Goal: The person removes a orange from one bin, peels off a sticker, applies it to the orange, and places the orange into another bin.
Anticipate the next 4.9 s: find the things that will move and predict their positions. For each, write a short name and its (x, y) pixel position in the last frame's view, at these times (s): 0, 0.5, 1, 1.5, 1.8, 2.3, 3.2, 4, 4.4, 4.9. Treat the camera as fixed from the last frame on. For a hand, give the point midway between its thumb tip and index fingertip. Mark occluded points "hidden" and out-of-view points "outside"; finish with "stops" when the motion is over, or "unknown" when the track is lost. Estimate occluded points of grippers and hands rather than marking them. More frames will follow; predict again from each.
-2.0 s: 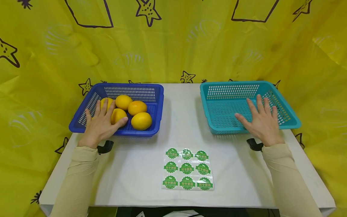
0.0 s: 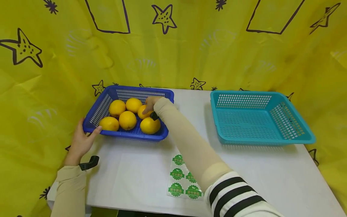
orange: (145, 112) (145, 113) (144, 109) (148, 100) (164, 104) (197, 126) (196, 134) stops
right hand: (147, 111) (147, 113) (143, 108) (147, 98) (165, 101) (196, 124) (198, 133) (197, 129) (199, 130) (195, 148)

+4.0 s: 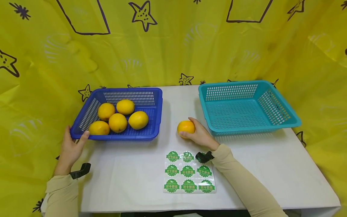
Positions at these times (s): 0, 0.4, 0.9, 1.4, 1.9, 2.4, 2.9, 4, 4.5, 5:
round green sticker: (173, 156) (173, 156) (173, 156) (173, 156) (173, 156) (174, 155) (175, 157) (179, 157) (186, 139) (189, 127)
left hand: (77, 128) (76, 123) (154, 154) (172, 155) (173, 156) (174, 157) (175, 158) (173, 158) (182, 142) (185, 129)
right hand: (187, 125) (189, 126) (185, 144) (182, 156) (182, 157) (183, 154) (182, 156) (188, 155) (196, 141) (197, 131)

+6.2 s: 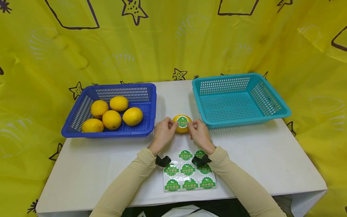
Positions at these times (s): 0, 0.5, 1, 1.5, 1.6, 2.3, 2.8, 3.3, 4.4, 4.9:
orange: (182, 124) (182, 124) (182, 124) (183, 124) (183, 124) (182, 123) (204, 103) (251, 83) (246, 95) (243, 95)
round green sticker: (182, 122) (183, 122) (183, 122) (183, 123) (183, 122) (182, 120) (205, 100) (251, 78) (248, 90) (245, 89)
left hand: (178, 125) (176, 125) (181, 123) (184, 123) (185, 123) (184, 123) (207, 103) (251, 84) (250, 96) (249, 90)
right hand: (191, 125) (191, 125) (194, 133) (243, 120) (256, 117) (294, 110) (291, 111) stops

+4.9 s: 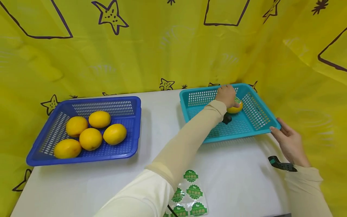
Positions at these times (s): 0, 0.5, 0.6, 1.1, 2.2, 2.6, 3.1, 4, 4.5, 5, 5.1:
orange: (115, 134) (115, 134) (115, 134) (115, 134) (113, 135) (113, 135) (111, 133) (131, 137) (163, 149) (165, 147) (165, 147)
left hand: (238, 100) (210, 93) (191, 97) (77, 116) (26, 148) (34, 147) (35, 147) stops
right hand: (280, 124) (284, 121) (286, 117) (205, 111) (111, 132) (114, 134) (112, 134) (132, 135) (164, 147) (167, 145) (167, 145)

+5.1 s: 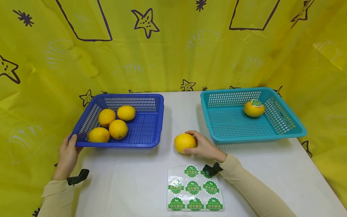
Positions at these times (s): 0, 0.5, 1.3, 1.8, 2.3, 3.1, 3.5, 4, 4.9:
round green sticker: (191, 171) (191, 171) (191, 171) (191, 171) (191, 171) (192, 170) (192, 171) (189, 161) (185, 143)
left hand: (77, 133) (78, 134) (124, 141) (173, 164) (180, 168) (182, 173) (180, 174) (182, 160) (181, 143)
right hand: (187, 142) (187, 141) (190, 143) (203, 151) (203, 165) (200, 170) (201, 170) (197, 158) (195, 143)

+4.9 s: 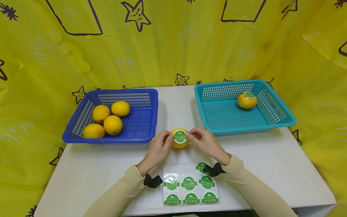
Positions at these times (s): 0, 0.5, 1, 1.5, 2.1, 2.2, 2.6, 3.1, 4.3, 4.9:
left hand: (175, 137) (176, 136) (176, 137) (176, 138) (175, 140) (175, 140) (175, 141) (170, 145) (179, 140) (181, 140)
right hand: (189, 136) (189, 137) (190, 137) (191, 138) (187, 138) (187, 138) (189, 138) (190, 138) (291, 125) (300, 119)

